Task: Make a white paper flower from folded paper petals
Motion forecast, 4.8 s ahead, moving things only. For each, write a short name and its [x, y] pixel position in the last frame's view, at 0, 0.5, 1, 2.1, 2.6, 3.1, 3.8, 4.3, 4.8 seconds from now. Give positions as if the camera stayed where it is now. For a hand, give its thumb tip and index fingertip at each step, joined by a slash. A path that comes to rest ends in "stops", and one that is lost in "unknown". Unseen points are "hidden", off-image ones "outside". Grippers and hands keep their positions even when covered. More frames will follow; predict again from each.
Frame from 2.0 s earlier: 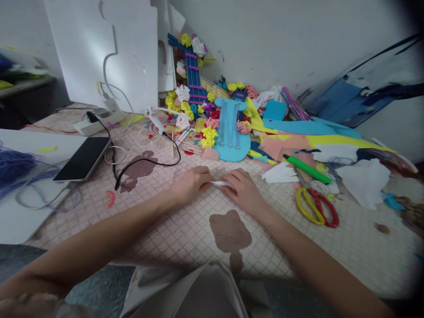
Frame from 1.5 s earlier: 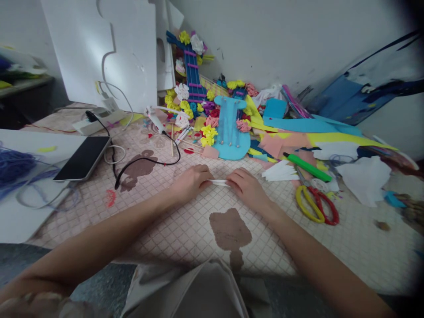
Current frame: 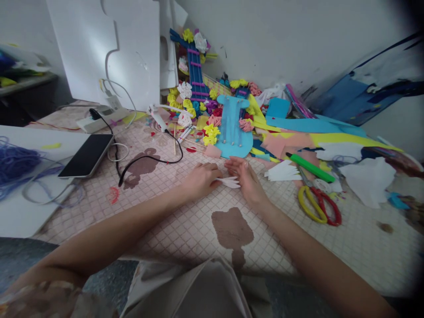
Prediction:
pleated white paper strip: [227, 181] [216, 178] [215, 177] [222, 179] [225, 178] [225, 178] [216, 162] [221, 170] [221, 172]
small clear tape roll: [323, 185] [323, 185] [323, 185] [323, 185] [328, 182] [332, 180] [228, 170] [231, 174] [231, 176]
left hand: [219, 182]/[222, 180] [210, 179]/[213, 178] [209, 179]/[212, 175] [217, 179]/[217, 181] [218, 179]/[217, 180] [217, 179]/[217, 181] [217, 164]/[215, 168] [223, 173]/[218, 177] [222, 175]/[219, 178]
right hand: [244, 163]/[230, 160] [229, 180]/[226, 182] [230, 181]/[227, 181] [229, 179]/[227, 179] [329, 180]/[324, 178] [331, 176]/[326, 175] [230, 167]/[231, 165] [239, 170]/[237, 171] [237, 173]/[233, 174]

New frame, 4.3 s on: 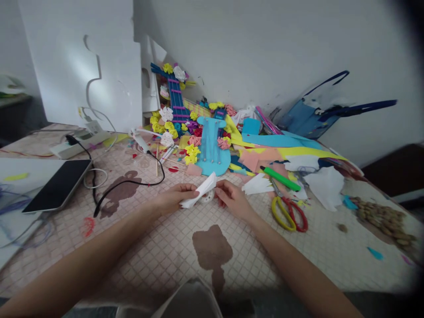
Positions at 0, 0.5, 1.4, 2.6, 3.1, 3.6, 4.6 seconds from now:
pleated white paper strip: [200, 192] [200, 193] [199, 189] [196, 188] [196, 189] [210, 195] [204, 202]
left hand: [201, 195]/[198, 198] [201, 196]/[199, 198] [199, 193]/[201, 191] [194, 192]/[199, 189] [200, 191]/[196, 194] [209, 201]/[202, 204] [209, 208]/[213, 212]

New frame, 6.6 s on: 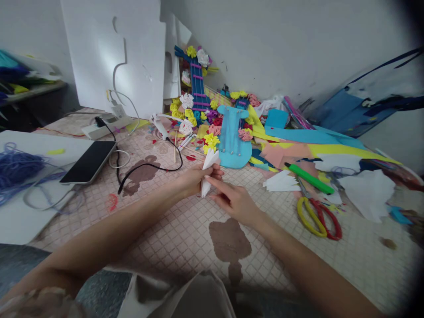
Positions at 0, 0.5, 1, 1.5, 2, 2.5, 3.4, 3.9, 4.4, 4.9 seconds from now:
pleated white paper strip: [208, 172] [199, 168] [202, 172] [204, 175] [207, 174] [205, 171] [205, 173] stops
small clear tape roll: [228, 187] [228, 187] [228, 187] [224, 191] [227, 180] [226, 177] [225, 177] [227, 181] [225, 180] [226, 184]
left hand: [214, 170]/[218, 169] [206, 161]/[208, 161] [209, 164]/[211, 173] [213, 168]/[212, 177] [224, 176]/[214, 181] [221, 172]/[216, 177] [219, 173]/[211, 180] [223, 176]/[216, 183] [221, 173]/[212, 180] [224, 178]/[217, 182]
right hand: [213, 197]/[206, 179] [208, 203]/[200, 186] [234, 183]/[235, 184] [227, 187]/[230, 187] [232, 179]/[233, 174] [234, 181]/[228, 182] [232, 185]/[227, 182] [231, 184]/[224, 185] [231, 188]/[224, 186] [227, 185]/[223, 185]

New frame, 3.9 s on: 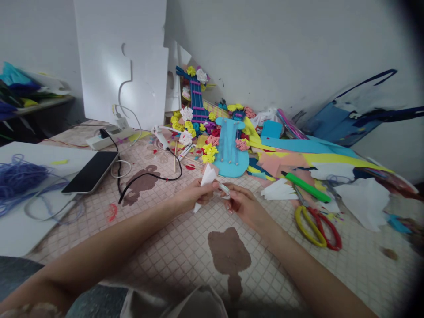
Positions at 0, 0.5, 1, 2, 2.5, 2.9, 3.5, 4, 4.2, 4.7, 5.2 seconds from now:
left hand: [221, 185]/[214, 192] [219, 183]/[210, 189] [222, 187]/[215, 191] [223, 187]/[217, 192] [221, 185]/[220, 187] [220, 182]/[215, 185] [222, 185]/[216, 187] [220, 182]/[214, 190] [219, 182]/[216, 188] [224, 185]/[216, 191] [220, 181]/[219, 184]
right hand: [228, 193]/[222, 194] [228, 197]/[221, 195] [225, 193]/[221, 194] [227, 192]/[223, 191] [220, 200]/[216, 200] [223, 197]/[216, 190] [223, 198]/[219, 194] [225, 193]/[217, 190] [224, 196]/[217, 192] [224, 195]/[219, 199] [225, 193]/[218, 193]

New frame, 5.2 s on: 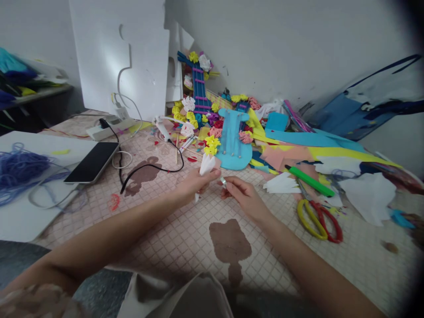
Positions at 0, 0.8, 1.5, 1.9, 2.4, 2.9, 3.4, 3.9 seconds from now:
left hand: [223, 172]/[221, 176] [228, 182]/[221, 184] [228, 178]/[215, 187] [218, 166]/[221, 176] [221, 169]/[217, 183] [226, 177]/[215, 188] [218, 166]/[212, 183] [223, 171]/[215, 186]

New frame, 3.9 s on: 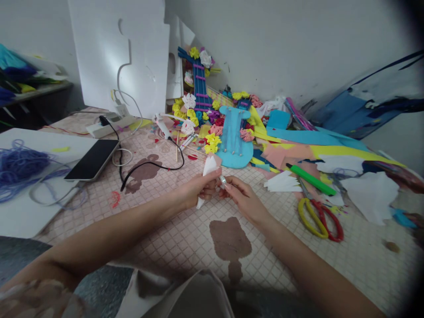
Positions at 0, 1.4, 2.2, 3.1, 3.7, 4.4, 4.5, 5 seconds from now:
left hand: [224, 169]/[216, 184] [224, 168]/[214, 185] [225, 175]/[212, 179] [226, 187]/[224, 188] stops
right hand: [225, 186]/[219, 186] [224, 186]/[217, 187] [230, 182]/[225, 186] [236, 183]/[229, 182] stops

